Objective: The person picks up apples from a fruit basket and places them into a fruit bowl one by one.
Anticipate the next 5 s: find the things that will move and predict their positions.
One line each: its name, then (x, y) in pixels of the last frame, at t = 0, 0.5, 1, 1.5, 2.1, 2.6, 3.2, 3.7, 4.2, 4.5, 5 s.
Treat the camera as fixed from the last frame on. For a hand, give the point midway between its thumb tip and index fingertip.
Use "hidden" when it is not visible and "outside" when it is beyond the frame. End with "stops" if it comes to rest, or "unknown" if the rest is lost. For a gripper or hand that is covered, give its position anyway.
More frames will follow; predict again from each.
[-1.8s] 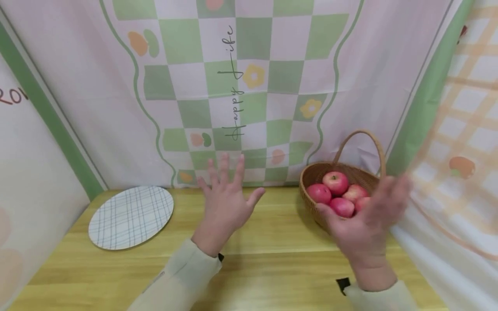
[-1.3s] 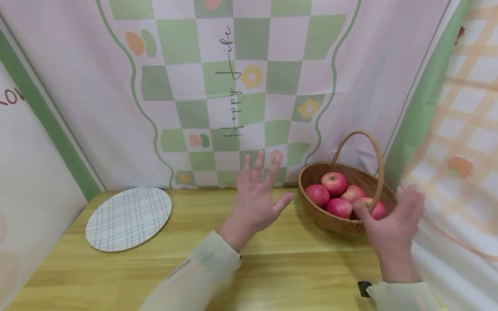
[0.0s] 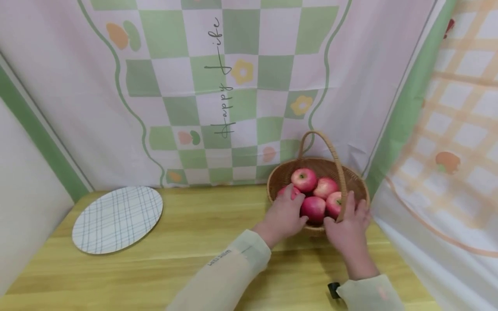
wicker basket with handle: (318, 195) (298, 197) (277, 200) (274, 201) (272, 202) (271, 203) (271, 202) (271, 202) (272, 202) (272, 202) (276, 201)
red apple: (288, 194) (272, 199) (255, 209) (253, 210) (253, 210) (255, 218) (254, 218) (246, 209) (243, 204) (243, 202) (230, 197)
red apple: (304, 180) (284, 182) (261, 185) (245, 202) stops
red apple: (314, 208) (296, 211) (277, 214) (268, 219) stops
red apple: (325, 188) (306, 187) (284, 190) (267, 195) stops
left hand: (314, 207) (297, 207) (267, 200) (267, 201) (269, 210) (269, 218) (266, 218) (259, 201) (253, 198) (251, 196) (240, 189)
right hand: (352, 205) (330, 206) (308, 207) (307, 208) (305, 209) (305, 209) (305, 209) stops

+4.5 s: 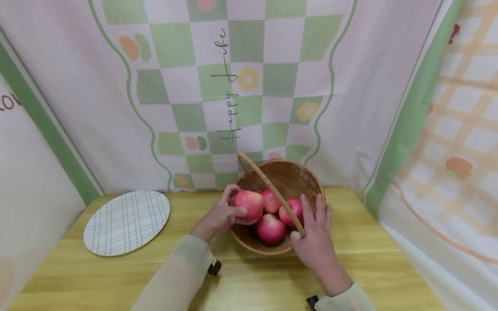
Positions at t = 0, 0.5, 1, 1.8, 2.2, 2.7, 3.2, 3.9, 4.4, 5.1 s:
red apple: (248, 206) (236, 201) (217, 219) (124, 208) (120, 207) (116, 203) stops
left hand: (256, 201) (245, 193) (229, 214) (139, 203) (129, 204) (123, 199) unknown

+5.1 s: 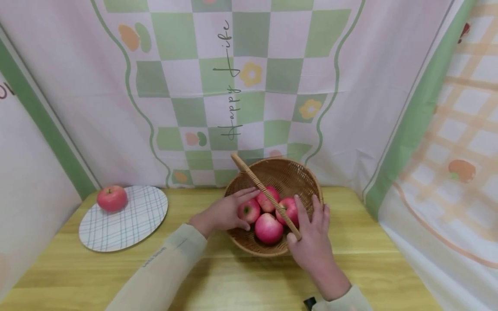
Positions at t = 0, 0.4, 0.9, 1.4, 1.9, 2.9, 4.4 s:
red apple: (249, 211) (251, 217) (250, 219) (251, 218) (246, 209) (242, 205) (137, 219)
left hand: (265, 209) (263, 217) (267, 221) (268, 220) (265, 209) (257, 202) (154, 212)

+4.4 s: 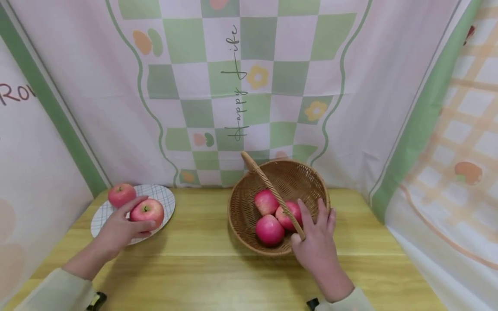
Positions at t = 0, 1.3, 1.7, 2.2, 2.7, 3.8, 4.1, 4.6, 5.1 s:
red apple: (147, 214) (159, 192) stops
left hand: (163, 209) (166, 189) (167, 187) (178, 182) (238, 193) (285, 221) (288, 228) stops

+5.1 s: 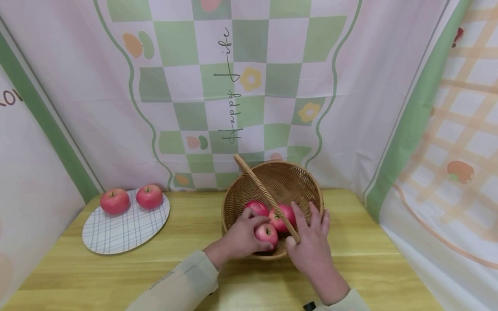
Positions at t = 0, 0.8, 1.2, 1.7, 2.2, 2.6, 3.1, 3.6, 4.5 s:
red apple: (265, 236) (265, 238) (266, 240) (264, 239) (259, 230) (244, 221) (198, 231) (128, 230) (97, 237)
left hand: (283, 231) (282, 236) (285, 240) (281, 239) (276, 225) (256, 211) (210, 218) (144, 220) (110, 223)

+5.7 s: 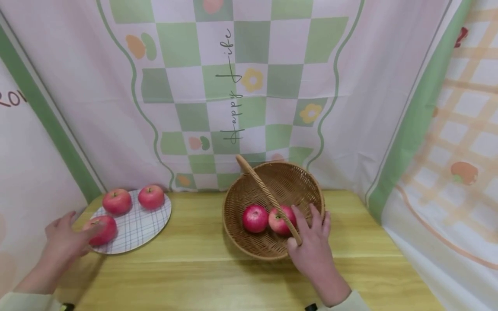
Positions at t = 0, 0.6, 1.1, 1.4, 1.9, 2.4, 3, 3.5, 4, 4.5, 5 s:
red apple: (255, 219) (255, 219) (255, 219) (255, 219) (256, 218) (258, 223) (256, 217) (252, 207) stops

